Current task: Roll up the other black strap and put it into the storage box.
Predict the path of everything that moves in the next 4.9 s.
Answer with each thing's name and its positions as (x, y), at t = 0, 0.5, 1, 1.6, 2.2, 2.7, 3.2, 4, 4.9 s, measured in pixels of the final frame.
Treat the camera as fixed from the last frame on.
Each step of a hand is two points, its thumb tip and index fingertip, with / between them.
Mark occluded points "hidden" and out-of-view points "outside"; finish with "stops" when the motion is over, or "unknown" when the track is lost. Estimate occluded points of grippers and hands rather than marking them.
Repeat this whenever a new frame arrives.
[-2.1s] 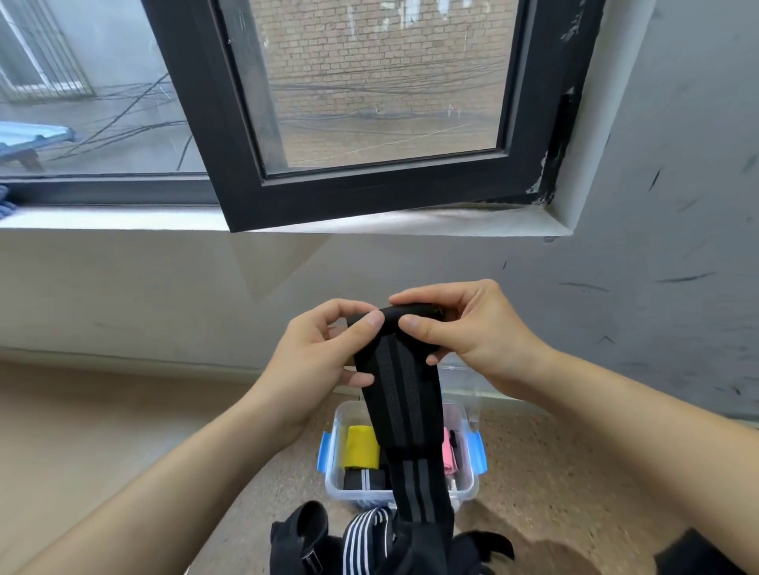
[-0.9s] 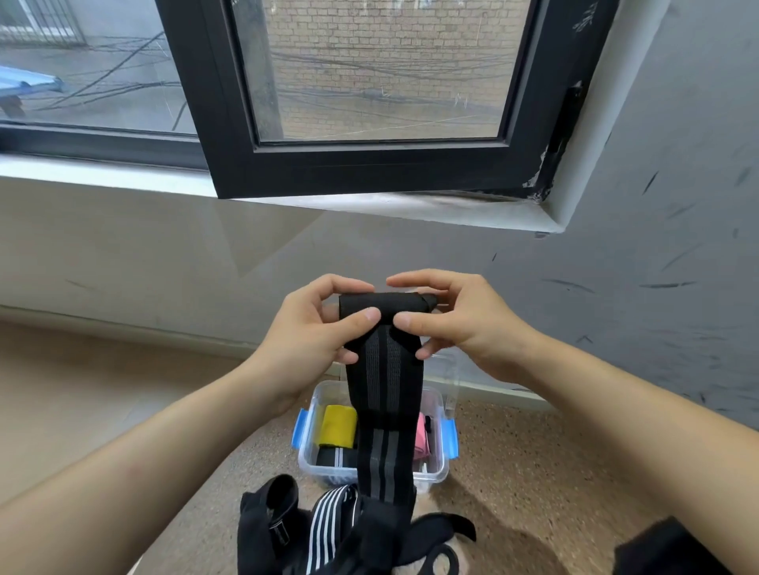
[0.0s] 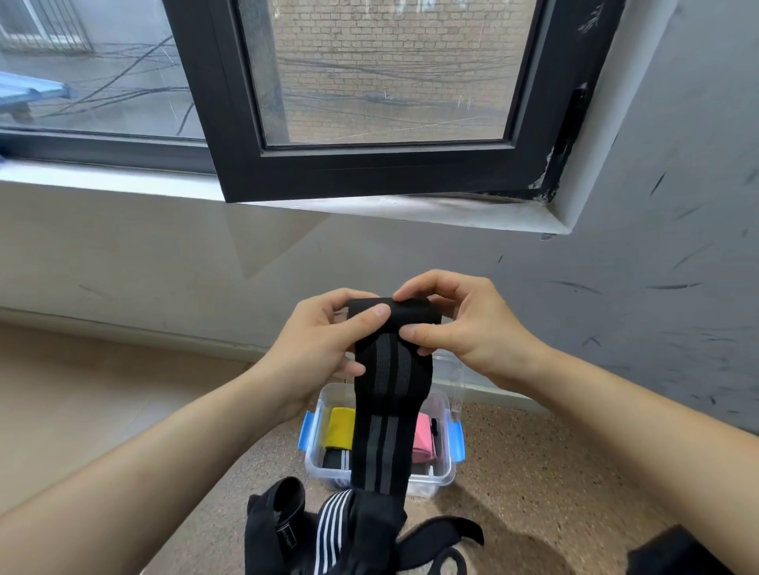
black strap with grey stripes: (390, 370) (390, 361) (381, 363) (387, 358) (382, 361) (388, 356) (396, 350) (383, 352) (382, 352)
left hand: (383, 311)/(388, 307) (381, 323)/(383, 293) (374, 313)/(384, 305) (375, 326)/(382, 282) (381, 325)/(389, 309) (386, 336)/(390, 297) (379, 299)/(403, 306) (372, 341)/(378, 293) (377, 327)/(381, 290)
right hand: (404, 333)/(399, 302) (403, 304)/(390, 304) (402, 334)/(396, 299) (401, 311)/(389, 298) (398, 335)/(392, 297) (401, 303)/(392, 307) (404, 327)/(403, 289) (400, 312)/(390, 306) (403, 292)/(378, 317)

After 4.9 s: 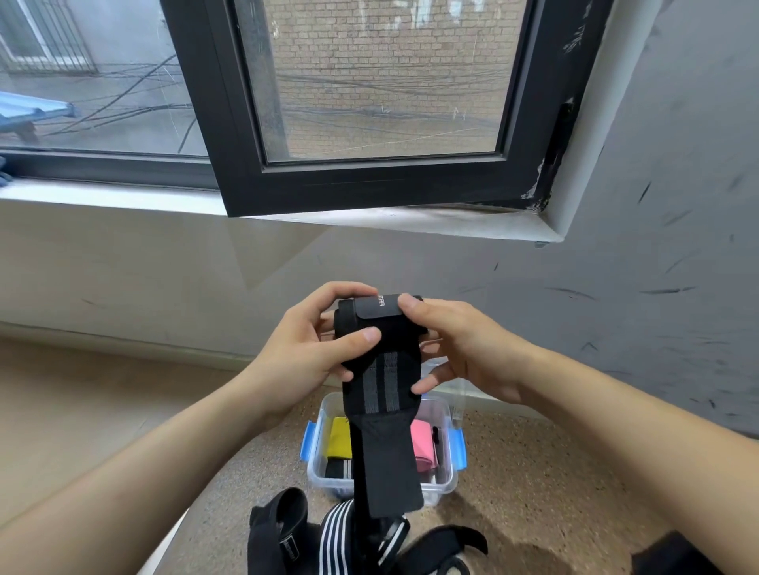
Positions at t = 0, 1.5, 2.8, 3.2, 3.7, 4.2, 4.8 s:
left hand: (375, 334)/(379, 299) (371, 322)/(378, 311) (377, 334)/(377, 310) (372, 325)/(381, 313) (374, 346)/(365, 296) (368, 308)/(381, 320) (381, 354)/(366, 291)
right hand: (399, 301)/(376, 325) (395, 341)/(387, 303) (393, 357)/(383, 291) (393, 363)/(388, 295) (389, 320)/(369, 317) (393, 356)/(379, 303) (386, 319)/(371, 319)

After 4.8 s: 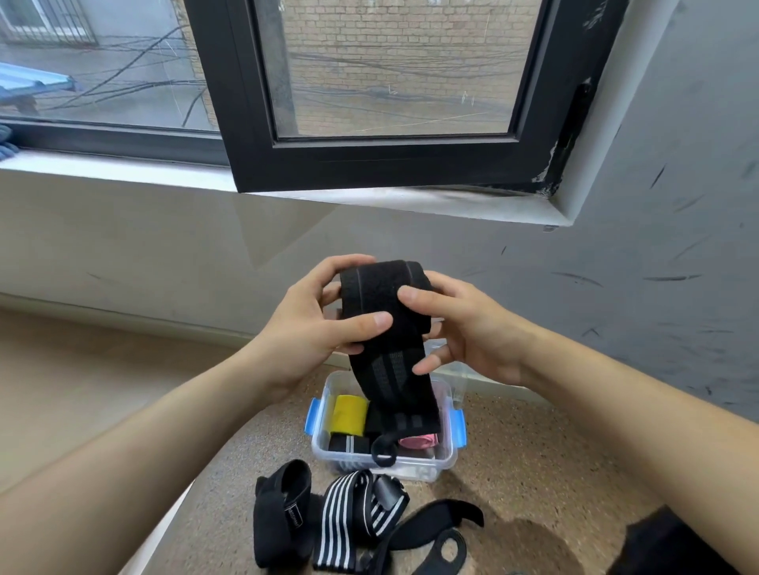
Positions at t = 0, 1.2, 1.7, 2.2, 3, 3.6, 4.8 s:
black strap with grey stripes: (387, 318) (398, 316) (390, 315) (396, 312) (383, 357) (384, 397) (406, 448)
left hand: (393, 326)/(378, 265) (402, 334)/(388, 278) (388, 304)/(384, 283) (393, 334)/(383, 273) (378, 368)/(374, 348) (386, 415)/(377, 380) (409, 448)/(413, 434)
right hand: (398, 293)/(382, 294) (409, 295)/(392, 287) (400, 336)/(396, 279) (407, 302)/(391, 298) (406, 351)/(393, 338) (438, 427)/(429, 400) (437, 458)/(441, 412)

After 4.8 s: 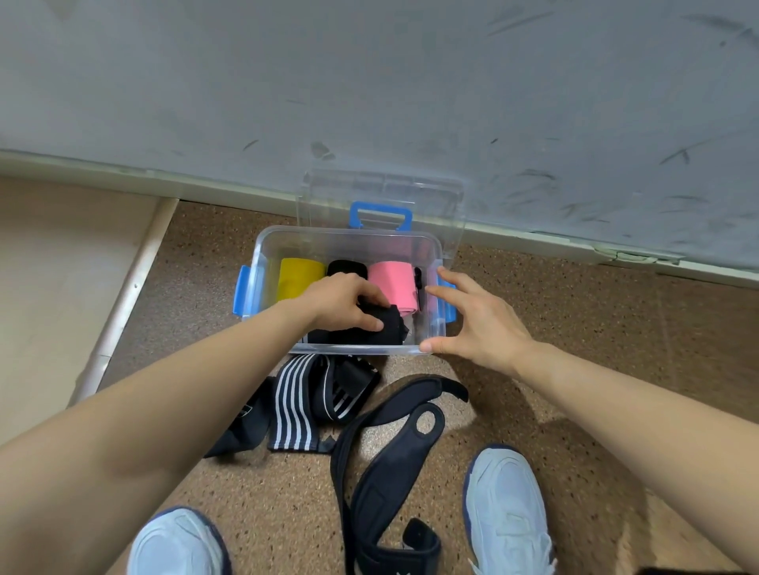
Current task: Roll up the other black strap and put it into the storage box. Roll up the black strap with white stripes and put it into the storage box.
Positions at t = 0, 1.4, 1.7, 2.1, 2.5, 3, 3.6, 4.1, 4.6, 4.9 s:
plain black strap with logo patch: (245, 427) (229, 417) (221, 404) (219, 417) (223, 416) (228, 422) (146, 444) (199, 477) (207, 437) (294, 481)
black strap with white stripes: (318, 397) (318, 397) (318, 397) (312, 399) (317, 395) (309, 408) (317, 462) (383, 557) (423, 496) (401, 519)
black padded lifting strap with K logo: (389, 480) (389, 480) (383, 524) (406, 523) stops
left hand: (380, 325)/(386, 306) (239, 388)/(238, 371) (220, 401)/(203, 369) (212, 415)/(197, 411) (226, 405)/(220, 373) (244, 401)/(235, 368) (158, 377)/(180, 357) (66, 424)/(23, 261) (126, 429)/(190, 330) (200, 334)/(231, 361)
right hand: (418, 344)/(426, 281) (379, 457)/(355, 411) (413, 435)/(400, 433) (362, 408)/(320, 381) (396, 381)/(367, 361) (348, 414)/(343, 405) (312, 398)/(309, 400) (309, 425)/(273, 381) (374, 309)/(351, 324) (341, 377)/(306, 368)

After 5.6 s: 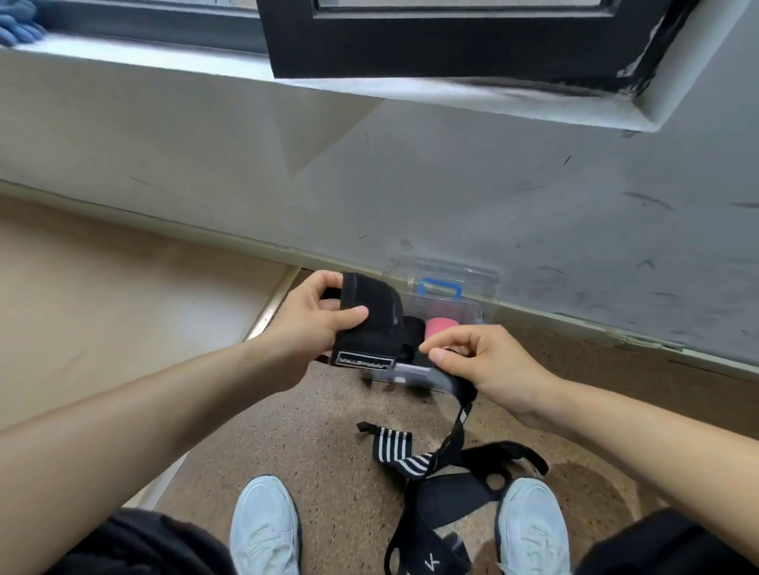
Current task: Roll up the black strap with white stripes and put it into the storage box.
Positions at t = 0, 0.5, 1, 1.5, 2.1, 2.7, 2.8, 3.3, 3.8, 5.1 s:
plain black strap with logo patch: (370, 322) (395, 320) (411, 311) (401, 323) (390, 303) (385, 307) (388, 302) (395, 305) (403, 307) (418, 363)
black strap with white stripes: (445, 445) (430, 377) (431, 378) (433, 369) (406, 368) (418, 365) (418, 366) (420, 367) (428, 367) (525, 386)
left hand: (362, 312)/(357, 292) (385, 327)/(381, 311) (415, 333)/(416, 318) (419, 318)/(418, 311) (407, 321)/(392, 317) (412, 300)/(409, 299) (413, 294)/(411, 297) (421, 283)/(419, 288) (408, 279)/(412, 293) (344, 371)/(333, 366)
right hand: (431, 357)/(421, 354) (434, 291)/(431, 287) (440, 269)/(440, 266) (435, 277)/(437, 276) (420, 314)/(424, 303) (418, 301)/(438, 266) (423, 296)/(435, 271) (420, 294)/(431, 276) (428, 301)/(431, 272) (496, 326)/(494, 314)

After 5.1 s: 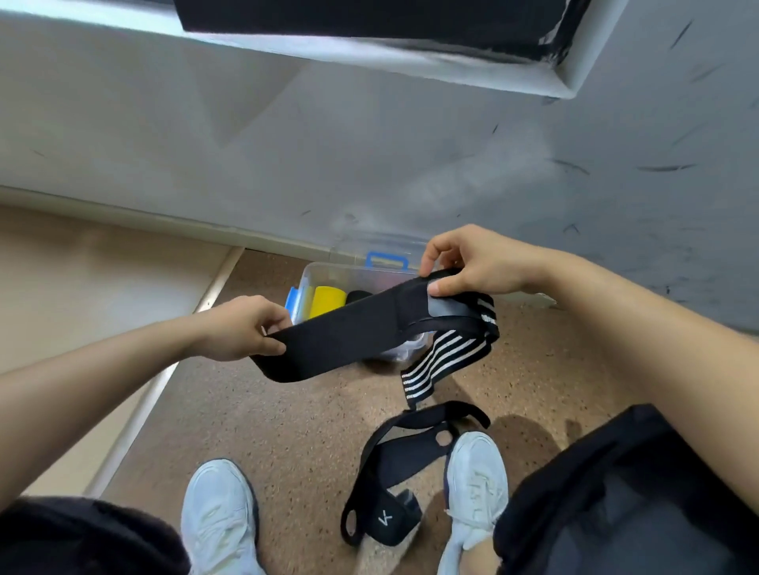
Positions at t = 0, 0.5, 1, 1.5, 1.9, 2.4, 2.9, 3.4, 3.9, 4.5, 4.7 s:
plain black strap with logo patch: (356, 331) (342, 331) (315, 289) (344, 211) (353, 226) (359, 220) (364, 234) (355, 234) (368, 228) (359, 237) (360, 231)
black strap with white stripes: (457, 344) (374, 368) stops
left hand: (284, 345)/(269, 340) (336, 306)/(336, 306) (323, 217)/(316, 236) (320, 143)/(318, 98) (350, 157)/(354, 116) (349, 143)/(354, 145) (355, 129)/(368, 155) (351, 170)/(357, 154) (364, 169)/(367, 142) (360, 157)/(368, 151) (359, 163)/(364, 137)
right hand: (428, 289)/(426, 278) (389, 303)/(384, 297) (348, 278)/(345, 245) (342, 132)/(332, 163) (369, 126)/(357, 173) (391, 126)/(375, 146) (378, 159)/(368, 136) (379, 170)/(365, 143) (393, 158)/(381, 141) (386, 176)/(377, 144) (392, 141)/(377, 153)

